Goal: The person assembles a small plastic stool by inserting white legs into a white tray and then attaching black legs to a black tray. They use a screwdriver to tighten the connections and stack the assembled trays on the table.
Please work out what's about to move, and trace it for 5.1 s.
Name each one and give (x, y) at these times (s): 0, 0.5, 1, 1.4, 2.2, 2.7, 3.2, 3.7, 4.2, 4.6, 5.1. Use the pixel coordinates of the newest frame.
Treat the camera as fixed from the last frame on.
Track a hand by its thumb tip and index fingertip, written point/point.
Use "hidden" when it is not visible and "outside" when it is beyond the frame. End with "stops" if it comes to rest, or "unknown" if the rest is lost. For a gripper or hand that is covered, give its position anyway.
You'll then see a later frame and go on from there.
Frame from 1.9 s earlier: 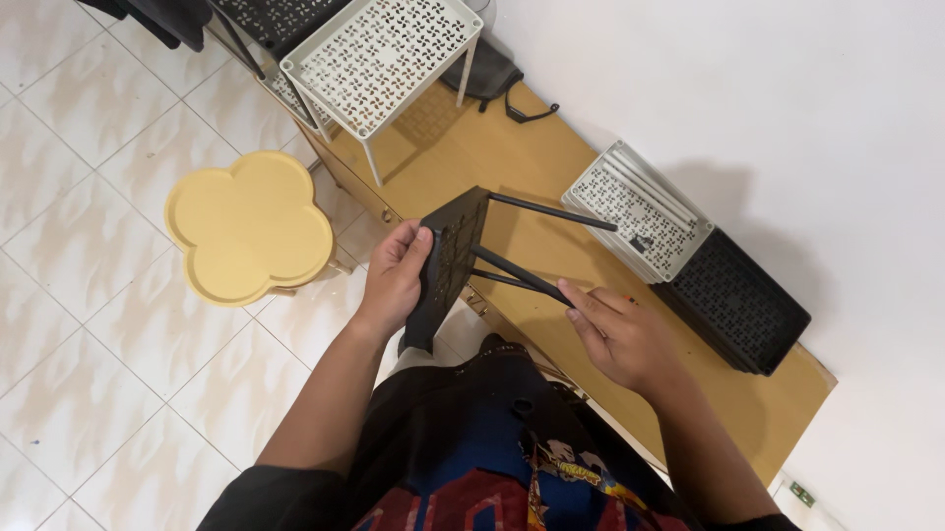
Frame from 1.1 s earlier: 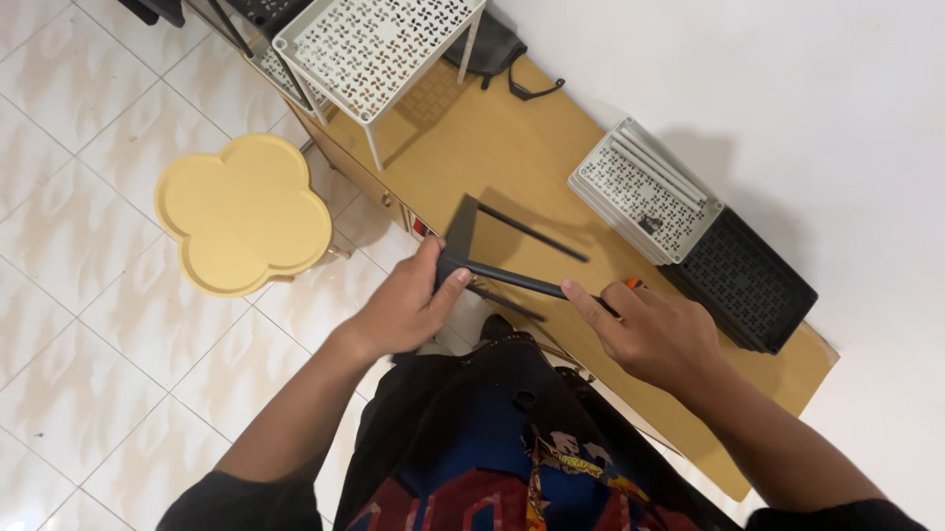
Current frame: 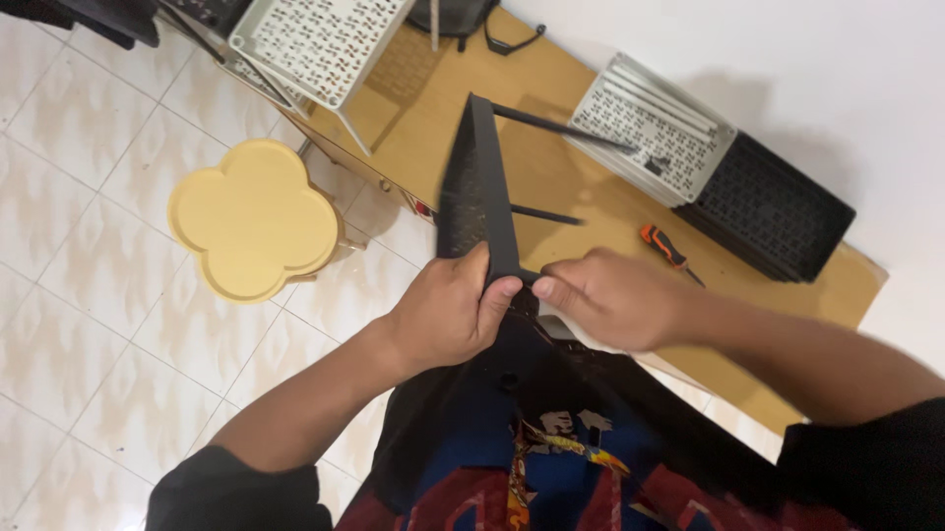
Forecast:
black perforated tray: (478, 199) (467, 226) (469, 220) (510, 203) (466, 192) (439, 181) (398, 187) (441, 171) (465, 179) (461, 191) (463, 209)
black plastic leg: (569, 291) (592, 280) hidden hidden (563, 150) (533, 118) (479, 83) (563, 129) (585, 85) (575, 97) (570, 149)
black plastic leg: hidden hidden hidden hidden hidden hidden (729, 213) (647, 211) (599, 242) (572, 233) (593, 253)
left hand: (514, 279)/(508, 257) (497, 264)/(488, 279) (515, 280)/(505, 272) (511, 308)/(495, 275) (481, 242)/(466, 229) (449, 219)/(437, 209) (402, 208)/(393, 203) (469, 245)/(453, 226) (442, 223)/(449, 201) (454, 230)/(459, 216) (487, 259)/(470, 243)
right hand: (534, 285)/(556, 301) (518, 281)/(546, 274) (522, 285)/(535, 288) (594, 199)/(590, 226) (666, 247)/(666, 248) (698, 240)/(703, 232) (721, 209)/(728, 199) (635, 208)/(637, 190) (551, 242)/(538, 208) (517, 244)/(498, 210) (530, 280)/(508, 246)

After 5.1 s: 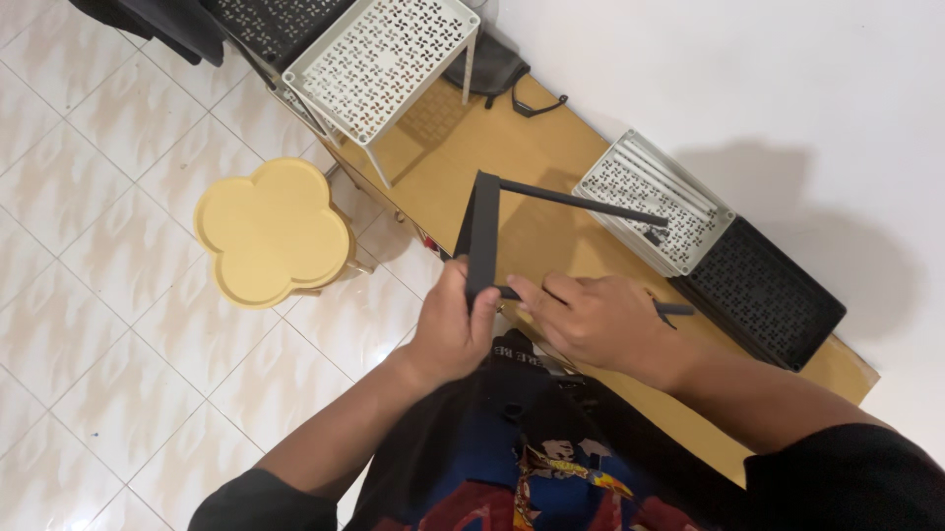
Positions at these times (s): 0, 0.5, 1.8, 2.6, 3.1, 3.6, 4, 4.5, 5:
black perforated tray: (478, 243) (468, 241) (478, 247) (519, 204) (552, 210) (552, 213) (555, 214) (552, 222) (569, 227)
black plastic leg: (583, 204) (566, 191) (601, 226) hidden hidden hidden hidden hidden hidden
black plastic leg: (594, 301) (581, 289) (583, 336) hidden hidden hidden hidden hidden hidden
orange and black screwdriver: (661, 314) (661, 314) (661, 314) (661, 314) (661, 314) (661, 314) (661, 314) (657, 315) (732, 272)
left hand: (494, 292)/(480, 276) (482, 276)/(471, 287) (517, 289)/(503, 297) (545, 309)/(546, 301) (465, 170)/(461, 169) (467, 166)/(465, 196) (470, 169)/(469, 196) (453, 204)/(478, 224) (468, 249)/(481, 227)
right hand: (531, 318)/(515, 283) (511, 303)/(530, 293) (522, 327)/(534, 326) (576, 284)/(565, 271) (624, 257)/(608, 259) (614, 244)/(594, 258) (641, 263)/(625, 259) (649, 327)/(662, 322) (705, 271)/(713, 261)

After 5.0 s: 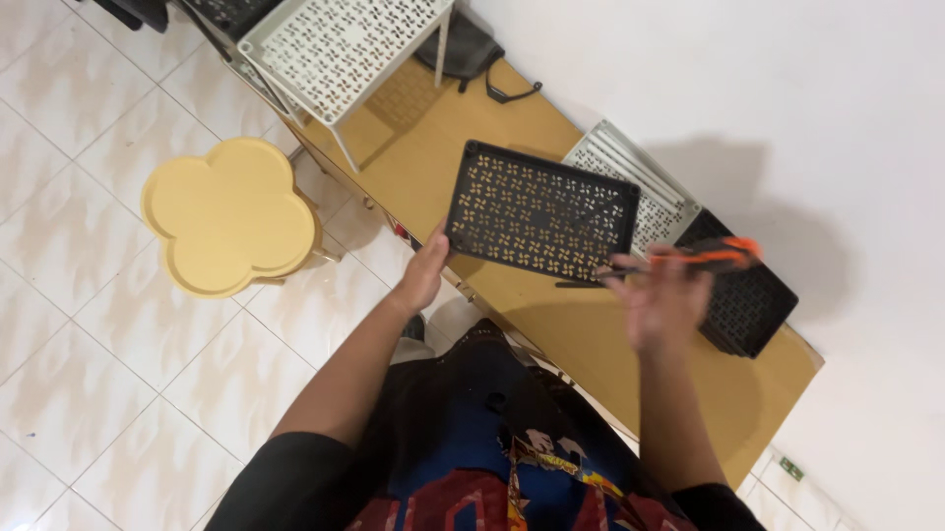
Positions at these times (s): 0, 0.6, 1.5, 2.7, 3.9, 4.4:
black perforated tray: (542, 215) (543, 221) (549, 222) (534, 217) (523, 217) (525, 220)
orange and black screwdriver: (697, 258) (471, 219) (460, 224) (723, 249) (681, 266) (640, 235)
left hand: (441, 235)/(455, 214) (440, 238)/(467, 226) (449, 243)/(469, 236) (435, 239)/(454, 230) (424, 237)/(446, 233) (425, 239)/(441, 231)
right hand: (671, 259)/(678, 250) (453, 233)/(469, 209) (431, 233)/(456, 235) (649, 254)/(673, 243) (625, 276)/(644, 263) (602, 266)/(634, 262)

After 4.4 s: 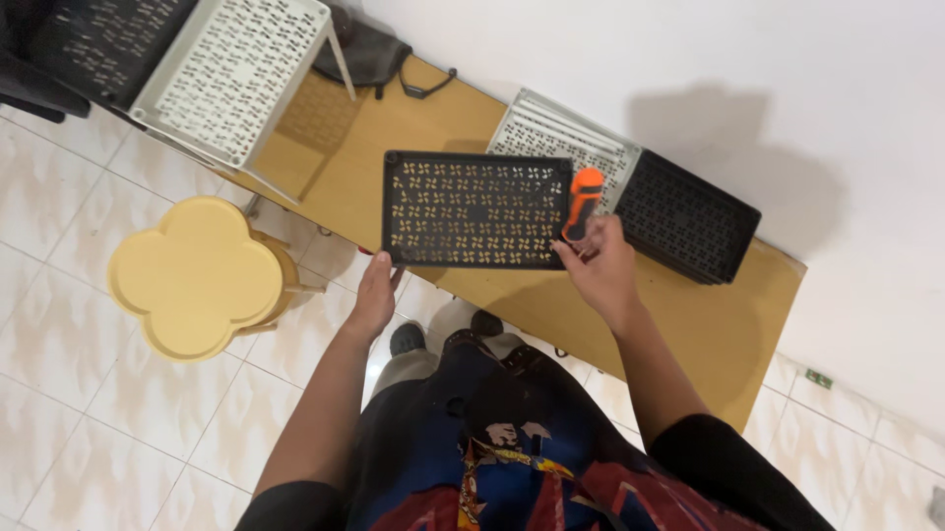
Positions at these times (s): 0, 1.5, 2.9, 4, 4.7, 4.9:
black perforated tray: (477, 211) (378, 137) (407, 63) (412, 85) stops
orange and black screwdriver: (582, 204) (614, 256) (575, 264) (551, 258) stops
two-tier black and white rack: (106, 41) (106, 41) (106, 41) (106, 41) (106, 41) (110, 21)
left hand: (381, 255)/(397, 241) (338, 238)/(359, 227) (406, 157)/(412, 160) (314, 265)/(319, 261) (139, 150)/(159, 153) (104, 107)/(130, 104)
right hand: (557, 242)/(588, 230) (586, 279)/(601, 271) (573, 291)/(581, 275) (491, 282)/(494, 249) (468, 309)/(480, 287) (470, 312)/(482, 291)

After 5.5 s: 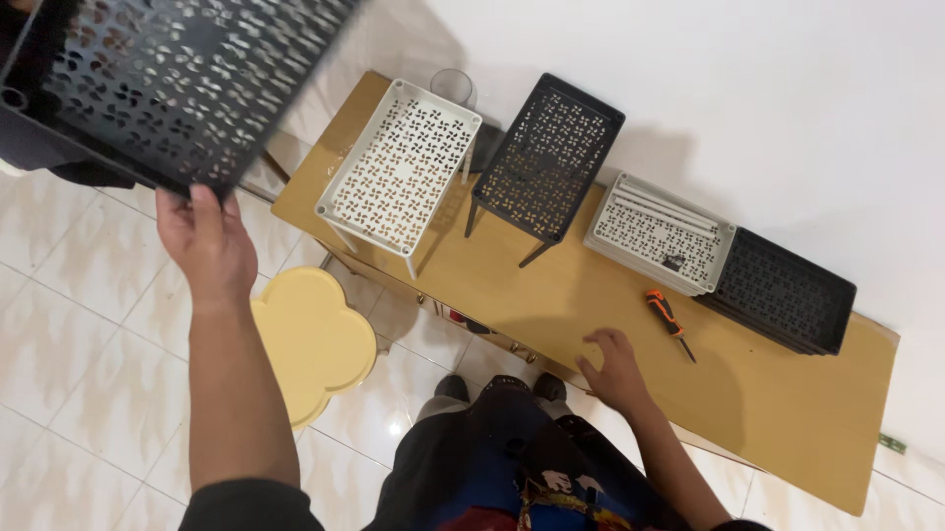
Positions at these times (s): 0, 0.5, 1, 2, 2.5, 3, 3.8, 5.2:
two-tier black and white rack: (177, 66) (634, 271) (753, 364) (676, 331) (667, 327) (670, 328) (773, 387) (773, 387)
white perforated tray with legs: (400, 167) (400, 167) (400, 167) (400, 167) (400, 167) (379, 177) (661, 114) (699, 215)
left hand: (203, 193)/(189, 165) (444, 320)/(447, 271) (633, 413)/(640, 367) (605, 322)/(588, 272) (542, 300)/(528, 281) (353, 258)/(360, 254) (477, 182)/(522, 175) (573, 257)/(575, 275)
right hand: (580, 359)/(588, 338) (766, 379)/(795, 301) (809, 381)/(817, 358) (690, 349)/(742, 324) (684, 346)/(740, 321) (689, 341)/(737, 316) (747, 362)/(797, 330) (716, 378)/(720, 366)

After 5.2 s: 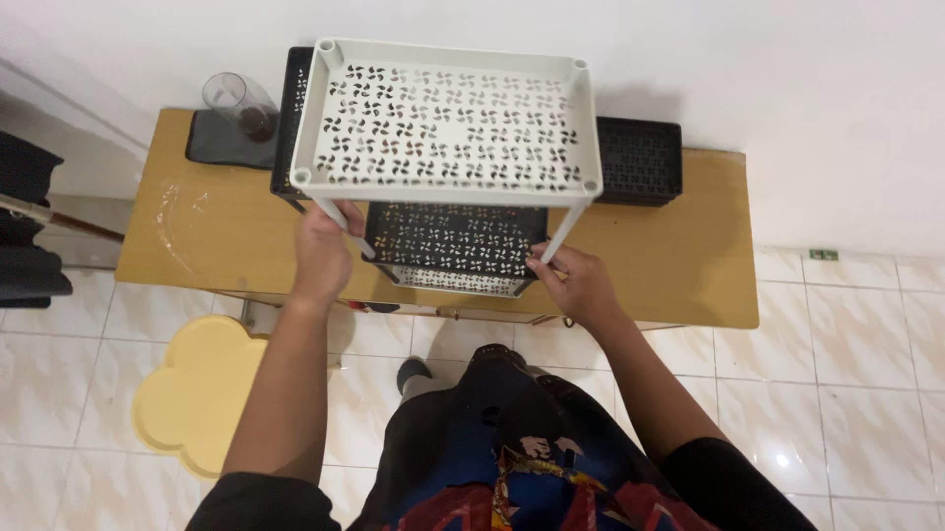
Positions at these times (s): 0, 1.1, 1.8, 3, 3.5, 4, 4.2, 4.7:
white perforated tray with legs: (446, 124) (443, 133) (451, 132) (451, 134) (449, 150) (453, 167) (455, 158) (456, 151)
left hand: (330, 204)/(355, 220) (361, 214)/(361, 243) (364, 204)/(362, 236) (370, 212)/(366, 239) (373, 220)/(373, 227) (371, 235)/(372, 224) (373, 233)/(380, 232) (374, 217)/(376, 234)
right hand: (531, 265)/(535, 253) (524, 275)/(531, 265) (522, 268)/(530, 257) (522, 268)/(529, 260) (519, 259)/(525, 265) (532, 253)/(524, 256) (533, 256)/(524, 256) (532, 246)/(527, 264)

